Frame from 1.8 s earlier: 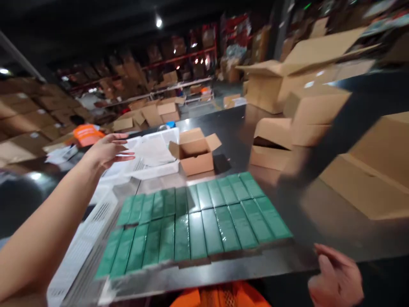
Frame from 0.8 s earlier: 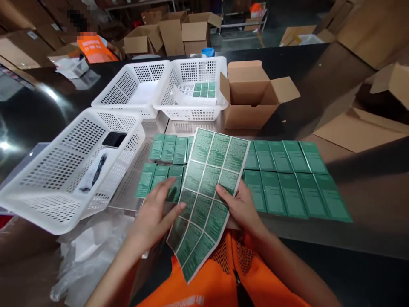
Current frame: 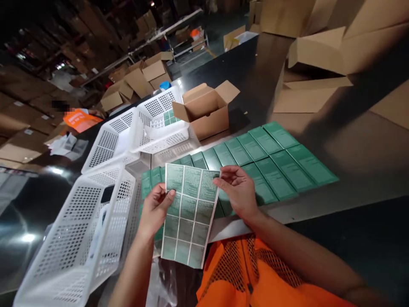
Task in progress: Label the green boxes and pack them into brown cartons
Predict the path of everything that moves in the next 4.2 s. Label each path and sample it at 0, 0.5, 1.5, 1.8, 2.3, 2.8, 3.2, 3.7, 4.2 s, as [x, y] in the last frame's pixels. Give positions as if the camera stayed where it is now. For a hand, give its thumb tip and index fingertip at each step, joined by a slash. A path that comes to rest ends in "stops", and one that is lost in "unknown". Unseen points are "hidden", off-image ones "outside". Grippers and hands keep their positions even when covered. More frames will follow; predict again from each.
sheet of green labels: [189, 215] [189, 222] [193, 229] [191, 226] [191, 228] [184, 240] [210, 268] [221, 269] [223, 269]
green label sticker: [208, 185] [207, 191] [206, 206] [206, 201] [206, 202] [218, 199] [227, 197] [227, 199] [228, 201]
left hand: [177, 190]/[173, 192] [174, 197]/[169, 192] [171, 194]/[160, 182] [173, 193]/[162, 181] [171, 193]/[162, 181] [174, 198]/[174, 194] [221, 209]/[224, 214] [225, 209]/[222, 224] [225, 209]/[225, 222]
right hand: [212, 179]/[220, 171] [212, 186]/[213, 183] [212, 198]/[213, 208] [206, 200]/[212, 171] [207, 197]/[207, 183] unknown

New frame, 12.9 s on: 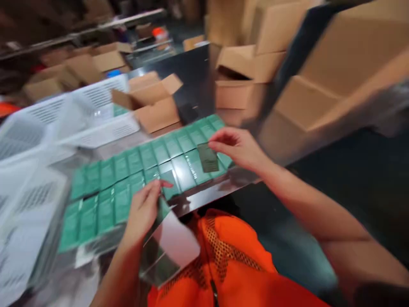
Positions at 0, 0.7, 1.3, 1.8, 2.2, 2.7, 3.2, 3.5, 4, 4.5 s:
sheet of green labels: [166, 247] [164, 239] [172, 236] [173, 236] [158, 237] [160, 212] [162, 186] [155, 187] [150, 186] [134, 191]
green label sticker: [208, 158] [172, 172] [182, 176] stops
green label sticker: hidden hidden hidden hidden hidden hidden [142, 168] [144, 170] [144, 174] [142, 155]
left hand: [158, 181]/[165, 189] [172, 184]/[173, 195] [179, 185]/[178, 198] [180, 184]/[182, 195] [161, 191]/[156, 212] unknown
right hand: [205, 147]/[206, 146] [168, 158]/[172, 159] [179, 164]/[180, 165] [179, 165]/[180, 157] [171, 166]/[177, 152] unknown

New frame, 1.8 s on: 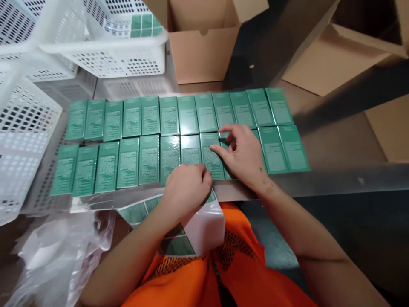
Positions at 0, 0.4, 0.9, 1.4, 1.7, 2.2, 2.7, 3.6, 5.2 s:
sheet of green labels: [185, 229] [176, 242] [190, 223] [211, 195] [192, 184] [181, 174] [152, 166] [168, 173] [170, 179]
green label sticker: hidden hidden hidden [185, 153] [180, 149] [174, 151] [194, 128] [188, 119] hidden
left hand: [206, 171]/[203, 183] [188, 179]/[176, 203] unknown
right hand: [213, 146]/[218, 135] [204, 144]/[217, 127] unknown

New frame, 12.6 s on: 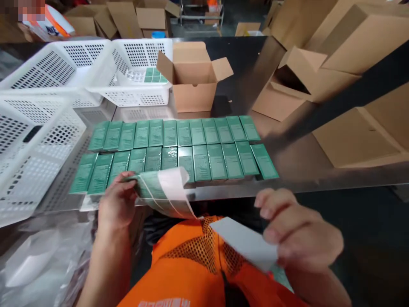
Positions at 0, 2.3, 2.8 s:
sheet of green labels: [165, 193] [200, 189] [179, 206]
right hand: [281, 245]/[265, 252] [205, 210]/[204, 181] [196, 196]/[197, 193]

